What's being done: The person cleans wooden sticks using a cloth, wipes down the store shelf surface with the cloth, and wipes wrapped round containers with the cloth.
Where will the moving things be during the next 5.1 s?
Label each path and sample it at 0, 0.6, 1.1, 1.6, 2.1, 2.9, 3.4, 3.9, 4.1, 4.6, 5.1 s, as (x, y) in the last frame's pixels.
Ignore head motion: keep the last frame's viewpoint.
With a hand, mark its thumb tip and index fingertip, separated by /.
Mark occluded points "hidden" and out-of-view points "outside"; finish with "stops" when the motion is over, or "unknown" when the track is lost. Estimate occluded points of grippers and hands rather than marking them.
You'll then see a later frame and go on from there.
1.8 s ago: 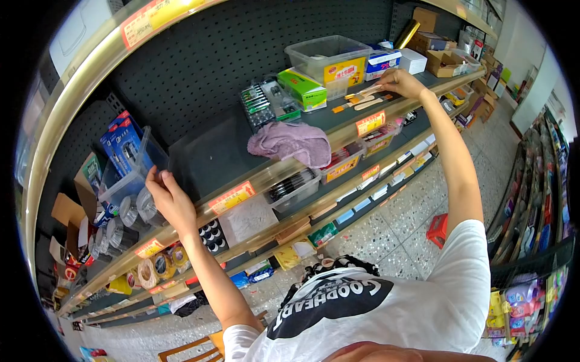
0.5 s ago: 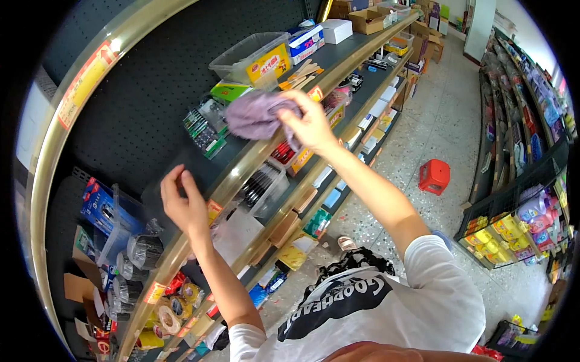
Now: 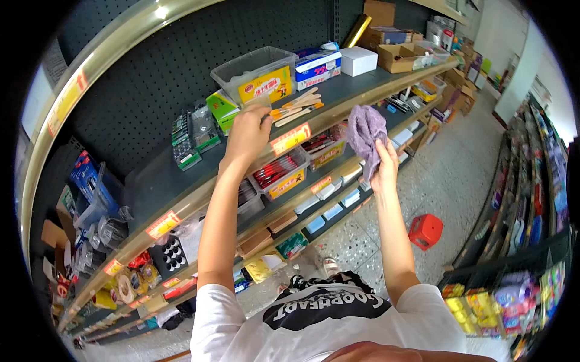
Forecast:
purple cloth: (367, 134) (346, 117) (334, 110) (283, 131) (275, 151) (294, 141) (305, 115) (285, 145) (303, 122) (320, 111) (320, 111)
wooden-handled brush with orange bristles: hidden (336, 81) (336, 63) (293, 106) (291, 113) (295, 112) (300, 118) (304, 114) (297, 121) (239, 119) (240, 134)
left hand: (269, 117)/(268, 109) (283, 114)/(281, 107) (279, 110)/(277, 99) (269, 148)/(264, 138) (267, 162)/(264, 152) (269, 158)/(268, 156) (268, 159)/(268, 162) (269, 159)/(267, 162) (269, 161)/(268, 162) (210, 148)/(206, 144) (213, 157)/(208, 149)
right hand: (377, 139)/(375, 130) (348, 126)/(363, 109) (336, 123)/(333, 103) (292, 141)/(279, 127) (287, 160)/(271, 148) (306, 154)/(292, 137) (313, 127)/(301, 108) (297, 152)/(283, 140) (313, 134)/(300, 115) (327, 123)/(316, 103) (327, 123)/(317, 103)

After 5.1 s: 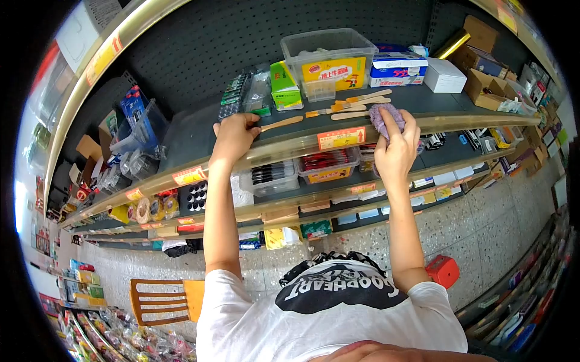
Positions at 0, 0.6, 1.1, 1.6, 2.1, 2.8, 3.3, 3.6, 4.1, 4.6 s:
purple cloth: (385, 119) (386, 119) (385, 119) (361, 127) (326, 136) (325, 140) (365, 125) (394, 124) (328, 142) (360, 126)
wooden-handled brush with orange bristles: (334, 110) (334, 110) (328, 106) (316, 127) (321, 130) (328, 132) (324, 133) (330, 133) (334, 131) (328, 135)
left hand: (257, 128)/(255, 118) (320, 114)/(316, 106) (312, 107)/(308, 102) (298, 136)/(294, 128) (304, 143)/(302, 134) (306, 145)/(303, 135) (310, 144)/(307, 134) (309, 146)/(307, 140) stops
right hand: (386, 135)/(382, 111) (386, 136)/(383, 111) (386, 135)/(383, 111) (365, 145)/(359, 120) (333, 151)/(320, 130) (332, 155)/(319, 135) (368, 144)/(361, 118) (392, 142)/(391, 116) (333, 157)/(323, 136) (364, 145)/(356, 121)

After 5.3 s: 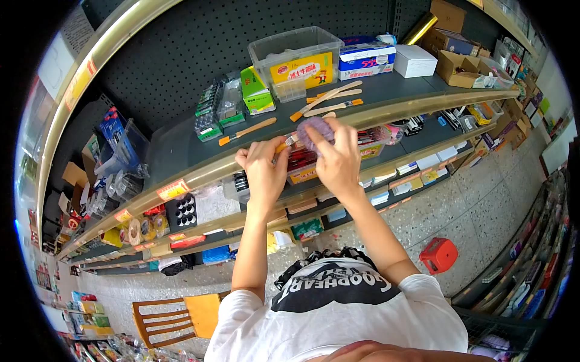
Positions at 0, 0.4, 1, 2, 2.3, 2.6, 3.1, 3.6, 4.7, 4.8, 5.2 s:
purple cloth: (314, 133) (352, 115) (337, 110) (337, 111) (338, 111) (339, 111) (340, 114) (342, 114) (351, 120) (368, 115) (304, 139)
wooden-handled brush with orange bristles: (304, 133) (306, 132) (243, 125) (244, 130) (245, 130) (250, 125) stops
wooden-handled brush with orange bristles: (319, 101) (319, 101) (319, 101) (319, 101) (319, 101) (319, 101) (322, 98) (306, 105) (306, 131) (307, 131) (311, 133)
left hand: (286, 150)/(283, 140) (288, 149)/(284, 141) (229, 138)/(224, 128) (230, 149)/(226, 142) (232, 146)/(226, 137) (251, 128)/(243, 120) (309, 116)/(301, 112) (297, 122)/(289, 114) (290, 147)/(285, 137) stops
right hand: (322, 147)/(309, 128) (355, 132)/(347, 108) (343, 126)/(333, 103) (344, 128)/(334, 104) (343, 128)/(335, 104) (342, 129)/(335, 105) (346, 131)/(338, 106) (348, 130)/(339, 107) (357, 137)/(347, 112) (371, 132)/(365, 106) (311, 153)/(298, 136)

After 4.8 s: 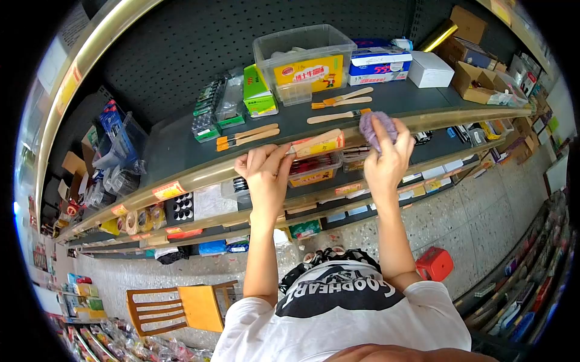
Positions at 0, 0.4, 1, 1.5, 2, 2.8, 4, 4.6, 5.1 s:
purple cloth: (376, 129) (305, 150) (377, 133) (308, 146) (352, 131) (334, 140) (381, 117) stops
wooden-handled brush with orange bristles: (308, 144) (312, 145) (309, 143) (310, 143) (308, 142) (305, 144) (249, 134) hidden hidden
left hand: (290, 157)/(286, 146) (288, 159)/(286, 147) (290, 157)/(286, 147) (287, 155)/(285, 149) (287, 156)/(285, 147) (287, 156)/(285, 146) (233, 142)/(230, 134) (328, 116)/(325, 105) (351, 116)/(349, 108)
right hand: (378, 147)/(374, 119) (312, 165)/(298, 148) (379, 151)/(375, 125) (314, 162)/(301, 142) (357, 150)/(346, 125) (342, 158)/(329, 134) (383, 134)/(378, 108) stops

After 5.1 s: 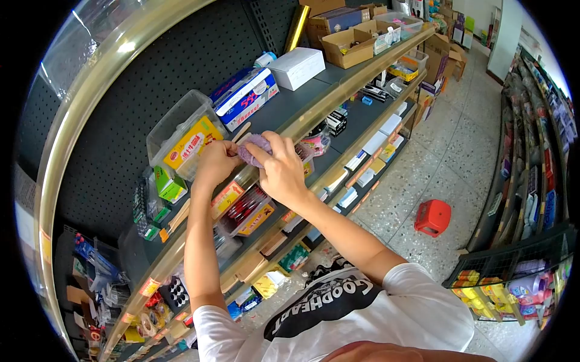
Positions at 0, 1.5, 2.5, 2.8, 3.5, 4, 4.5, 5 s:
purple cloth: (254, 149) (232, 183) (222, 203) (211, 214) (234, 189) (233, 189) (212, 216) (247, 176)
left hand: (239, 160)/(237, 153) (196, 233)/(191, 228) (198, 233)/(194, 227) (198, 233)/(193, 227) (201, 230)/(200, 229) stops
right hand: (264, 165)/(250, 145) (245, 194)/(223, 179) (237, 209)/(212, 204) (224, 222)/(204, 215) (249, 201)/(223, 185) (248, 196)/(225, 187) (226, 221)/(203, 216) (262, 185)/(236, 172)

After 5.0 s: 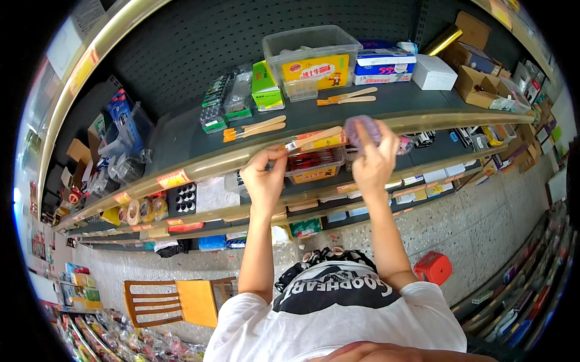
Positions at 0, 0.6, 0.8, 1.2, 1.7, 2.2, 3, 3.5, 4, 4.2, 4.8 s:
purple cloth: (362, 132) (376, 104) (375, 105) (376, 106) (393, 106) (391, 106) (319, 141) (352, 123) (302, 148) (324, 137) (322, 145)
wooden-handled brush with orange bristles: (306, 141) (263, 116) (254, 118) stops
wooden-handled brush with orange bristles: (353, 94) (353, 94) (353, 94) (353, 94) (353, 94) (355, 91) (308, 138) (310, 136) (314, 134) (306, 139) (301, 141)
left hand: (282, 153)/(282, 150) (239, 130)/(238, 127) (231, 125)/(230, 122) (219, 136)/(229, 125) (328, 94)/(328, 88) (339, 97)/(334, 95) (288, 156)/(287, 145) (288, 153)/(287, 145) (287, 154)/(286, 148) (288, 152)/(287, 146) (293, 152)/(292, 150)
right hand: (366, 149)/(358, 122) (380, 123)/(374, 96) (380, 123)/(373, 96) (382, 125)/(375, 99) (393, 123)/(392, 97) (392, 125)/(390, 99) (326, 155)/(312, 139) (356, 139)/(346, 114) (310, 162)/(296, 146) (331, 153)/(319, 131) (330, 160)/(316, 140)

